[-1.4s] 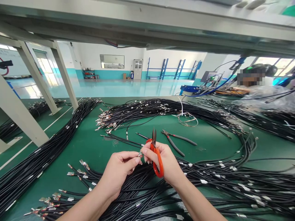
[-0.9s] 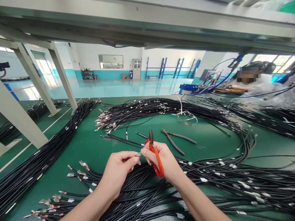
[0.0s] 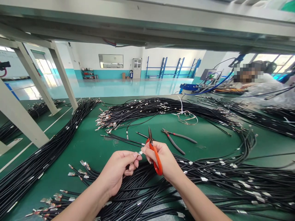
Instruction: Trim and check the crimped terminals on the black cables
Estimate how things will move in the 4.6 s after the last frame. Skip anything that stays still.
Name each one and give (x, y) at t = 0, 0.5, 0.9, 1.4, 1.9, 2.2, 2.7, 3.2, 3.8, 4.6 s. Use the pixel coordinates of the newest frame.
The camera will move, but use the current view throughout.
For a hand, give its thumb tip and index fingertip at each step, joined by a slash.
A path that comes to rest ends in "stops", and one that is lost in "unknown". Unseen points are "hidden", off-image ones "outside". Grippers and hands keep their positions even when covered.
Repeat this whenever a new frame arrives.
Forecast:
orange-handled scissors: (153, 152) (155, 152) (155, 152) (153, 152) (154, 152) (157, 147) (146, 149) (143, 150) (150, 153) (155, 152)
black cable with crimped terminal: (138, 154) (139, 154) (139, 154) (138, 154) (139, 152) (132, 146) (101, 156) (102, 160) hidden hidden
black cable with crimped terminal: (122, 138) (122, 138) (122, 138) (122, 138) (122, 138) (122, 138) (122, 138) (122, 138) (124, 142) (143, 156)
left hand: (140, 154)/(142, 161) (142, 156)/(139, 167) (142, 154)/(138, 165) (142, 154)/(139, 166) (141, 153)/(140, 163) (134, 148)/(134, 143) (102, 144)/(101, 139) (82, 159)/(84, 150) (113, 144)/(112, 150) (143, 158)/(148, 164)
right hand: (141, 148)/(146, 154) (141, 147)/(146, 154) (141, 147)/(148, 155) (139, 149)/(146, 154) (140, 147)/(145, 153) (145, 141)/(144, 146) (151, 150)/(146, 151) (148, 149)/(143, 149) (145, 152)/(146, 157) (142, 145)/(144, 150)

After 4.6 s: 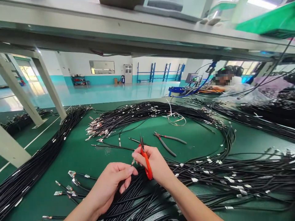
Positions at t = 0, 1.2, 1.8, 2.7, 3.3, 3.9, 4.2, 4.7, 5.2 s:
orange-handled scissors: (145, 158) (144, 159) (144, 159) (143, 159) (143, 159) (138, 155) (137, 156) (139, 157) (147, 155)
black cable with crimped terminal: (132, 164) (127, 162) (127, 163) (127, 163) (127, 162) (104, 181) hidden hidden hidden
black cable with crimped terminal: (113, 145) (113, 145) (113, 145) (113, 145) (113, 145) (113, 145) (113, 145) (109, 149) (128, 157)
left hand: (134, 167)/(139, 172) (128, 163)/(130, 155) (129, 163)/(131, 161) (128, 162)/(127, 169) (129, 161)/(128, 168) (105, 163)/(111, 153) (90, 180)/(100, 178) (100, 143)/(102, 146) (129, 160)/(133, 168)
right hand: (132, 152)/(135, 157) (132, 156)/(130, 153) (132, 156)/(129, 153) (130, 157)/(128, 154) (130, 157)/(128, 154) (142, 155)/(138, 158) (142, 155)/(138, 159) (143, 157)/(140, 162) (134, 153)/(133, 154)

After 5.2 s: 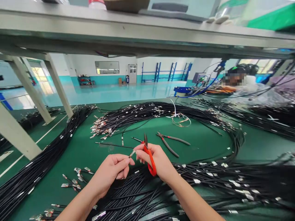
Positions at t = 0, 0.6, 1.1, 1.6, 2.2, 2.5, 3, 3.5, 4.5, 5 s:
orange-handled scissors: (148, 154) (148, 156) (146, 159) (145, 159) (144, 159) (144, 158) (140, 153) (144, 150) (147, 158) (146, 157)
black cable with crimped terminal: (113, 145) (113, 145) (113, 145) (113, 145) (113, 145) (113, 145) (113, 145) (120, 149) (127, 159) (122, 160)
left hand: (132, 158)/(135, 166) (131, 160)/(133, 156) (132, 160)/(129, 171) (131, 160)/(129, 170) (131, 160)/(128, 173) (130, 159)/(131, 164) (104, 159)/(111, 148) (111, 143)/(113, 149) (132, 158)/(135, 162) (132, 162)/(131, 168)
right hand: (136, 151)/(135, 152) (135, 153)/(135, 154) (133, 156)/(140, 161) (133, 158)/(138, 162) (132, 155)/(138, 160) (134, 152)/(137, 159) (144, 153)/(139, 155) (144, 151)/(142, 153) (132, 154)/(135, 157) (132, 152)/(136, 158)

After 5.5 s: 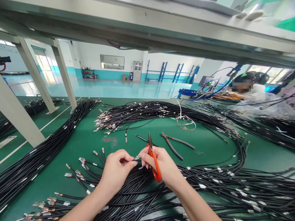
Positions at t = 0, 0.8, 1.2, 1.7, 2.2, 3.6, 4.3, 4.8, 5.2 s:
orange-handled scissors: (153, 157) (152, 158) (152, 157) (152, 158) (152, 157) (142, 158) (245, 157) (258, 160) (276, 155)
left hand: (136, 162)/(133, 164) (137, 160)/(135, 162) (136, 158)/(138, 156) (139, 158)/(139, 158) (137, 154)/(136, 164) (117, 167)/(124, 167) (129, 167)/(128, 173) stops
right hand: (140, 153)/(142, 159) (142, 156)/(145, 160) (140, 153)/(143, 158) (140, 153)/(142, 158) (140, 153)/(141, 159) (143, 161)/(144, 163) (238, 154)/(244, 156) (255, 155)/(262, 157) (258, 143)/(261, 144)

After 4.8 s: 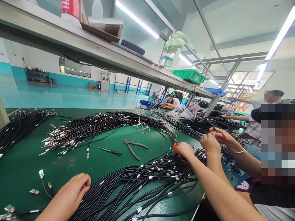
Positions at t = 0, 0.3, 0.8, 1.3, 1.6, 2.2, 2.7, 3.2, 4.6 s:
orange-handled scissors: (177, 147) (181, 141) (138, 153) (131, 182) (107, 158) (112, 159) (113, 157) (110, 163) (107, 167)
black cable with crimped terminal: hidden (176, 146) (118, 171) (86, 188) (90, 172) (96, 172) (93, 172) stops
left hand: (88, 185)/(88, 192) (87, 185)/(88, 192) (91, 164)/(94, 162) (80, 159)/(87, 158) (98, 171)/(100, 175) (99, 173)/(96, 173) (91, 168)/(91, 171) (95, 169)/(97, 170) (93, 170)/(92, 174)
right hand: (176, 144)/(178, 144) (175, 136)/(177, 136) (138, 153)/(134, 152) (123, 180)/(120, 179) (95, 156)/(97, 158) (100, 155)/(107, 161) (101, 155)/(103, 160) (97, 161)/(97, 164) (93, 165)/(99, 172)

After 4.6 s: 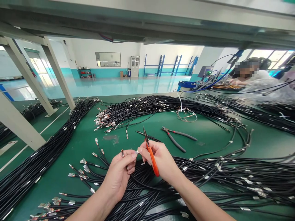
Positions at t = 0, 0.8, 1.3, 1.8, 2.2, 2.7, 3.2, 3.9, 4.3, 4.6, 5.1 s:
orange-handled scissors: (151, 153) (151, 153) (151, 151) (153, 151) (152, 150) (153, 150) (148, 157) (146, 156) (140, 160) (145, 159) (135, 174)
black cable with crimped terminal: (136, 153) (135, 153) (136, 152) (137, 153) (137, 152) (137, 152) (135, 156) (127, 164) (134, 164) (138, 171) (128, 160)
left hand: (136, 153)/(136, 156) (134, 152)/(136, 155) (137, 153)/(138, 157) (138, 155)/(139, 153) (139, 154)/(138, 148) (138, 152)/(139, 155) (138, 152)/(139, 154) (132, 149)/(131, 149) (138, 163)/(143, 163) (145, 167)/(145, 161) (131, 152)/(130, 147)
right hand: (137, 149)/(142, 156) (137, 149)/(143, 154) (139, 147)/(142, 152) (141, 144)/(142, 150) (140, 143)/(142, 149) (140, 143)/(141, 150) (136, 148)/(137, 152) (135, 150)/(140, 154) (135, 158)/(139, 161) (138, 156)/(138, 158) (138, 176)/(137, 177)

